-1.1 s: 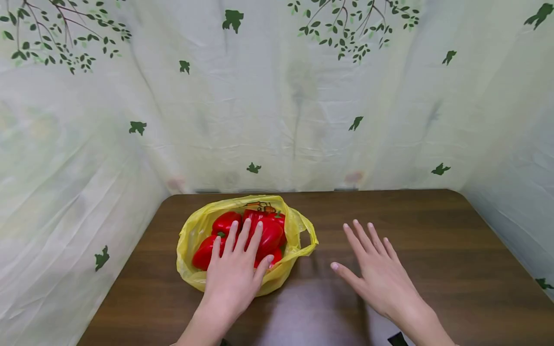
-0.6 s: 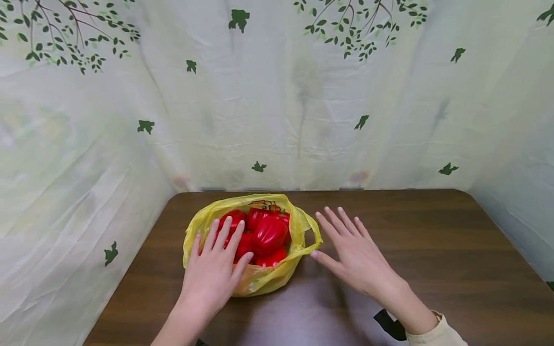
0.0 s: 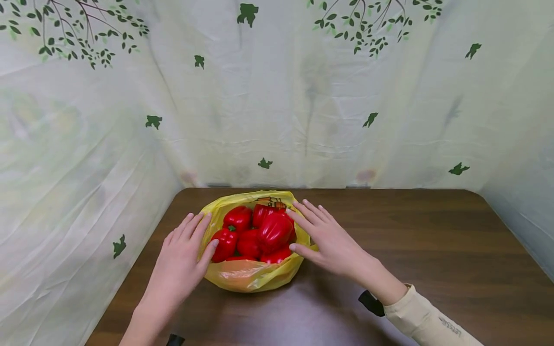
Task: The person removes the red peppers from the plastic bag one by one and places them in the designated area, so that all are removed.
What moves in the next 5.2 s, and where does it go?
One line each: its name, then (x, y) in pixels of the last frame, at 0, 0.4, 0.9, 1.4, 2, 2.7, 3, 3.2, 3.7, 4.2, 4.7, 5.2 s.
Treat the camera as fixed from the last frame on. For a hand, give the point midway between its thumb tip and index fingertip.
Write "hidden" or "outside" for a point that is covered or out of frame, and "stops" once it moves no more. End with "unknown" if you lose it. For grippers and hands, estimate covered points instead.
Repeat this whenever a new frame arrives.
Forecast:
red bell pepper: (275, 232) (275, 232) (275, 232) (275, 232) (273, 233) (274, 233) (274, 230) (277, 229) (303, 229) (324, 228) (347, 220) (354, 223)
left hand: (206, 229) (186, 225) (186, 223) (182, 222) (185, 232) (180, 235) (178, 234) (175, 235) stops
right hand: (280, 228) (278, 228) (275, 230) (267, 228) (267, 231) (266, 231) (266, 230) (270, 230) (294, 228) (322, 226) (339, 217) (346, 222)

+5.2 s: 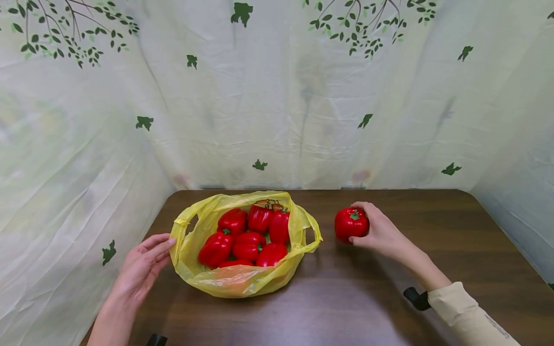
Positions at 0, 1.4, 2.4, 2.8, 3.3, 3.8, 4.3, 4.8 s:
right hand: (343, 223) (333, 218) (285, 224) (266, 238) (261, 256) (264, 263) (258, 264) (259, 258)

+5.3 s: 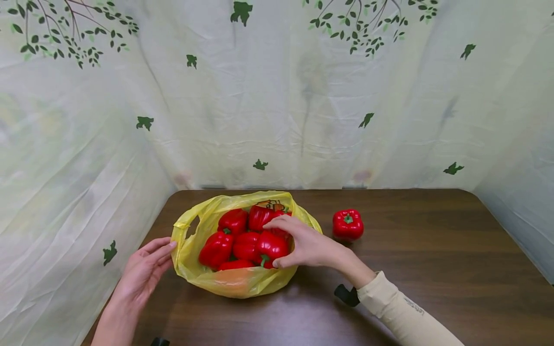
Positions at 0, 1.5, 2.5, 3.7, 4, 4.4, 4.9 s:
red bell pepper: (273, 247) (325, 216) (384, 206) (380, 224) stops
right hand: (261, 245) (322, 213) (386, 203) (381, 215) stops

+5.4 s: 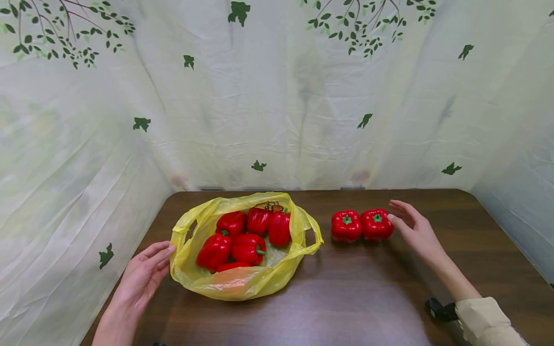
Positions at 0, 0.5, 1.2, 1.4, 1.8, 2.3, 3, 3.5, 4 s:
red bell pepper: (280, 229) (280, 229) (280, 229) (280, 229) (280, 229) (279, 231) (277, 238) (277, 240) (277, 243)
right hand: (380, 208) (365, 202) (317, 210) (302, 212) (277, 218) (275, 220) (271, 229) (268, 234) (269, 237)

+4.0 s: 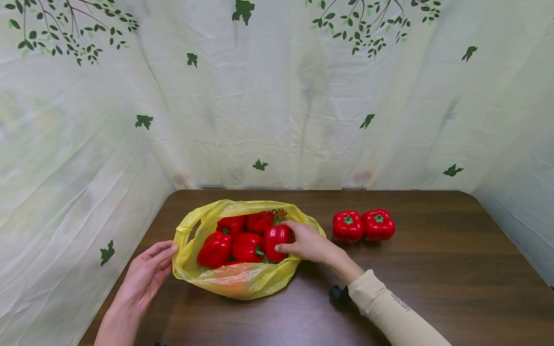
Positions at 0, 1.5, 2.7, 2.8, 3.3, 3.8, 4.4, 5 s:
red bell pepper: (278, 242) (278, 238) (308, 233) (312, 233) (335, 232) (367, 233) (403, 234) (421, 226)
right hand: (270, 236) (273, 235) (304, 226) (307, 227) (330, 232) (361, 234) (395, 236) (414, 229)

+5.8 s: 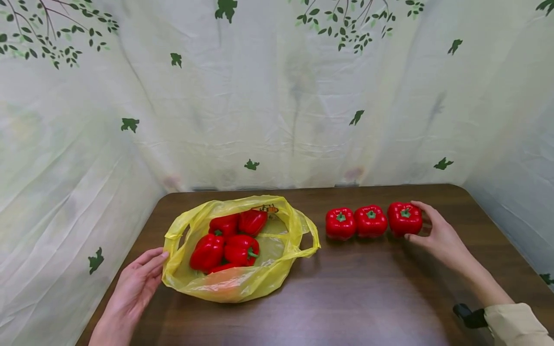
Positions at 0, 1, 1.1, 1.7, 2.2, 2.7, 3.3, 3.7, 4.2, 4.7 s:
right hand: (400, 219) (398, 219) (399, 219) (370, 216) (332, 226) (301, 235) (265, 242) (247, 243) (232, 250) (232, 248)

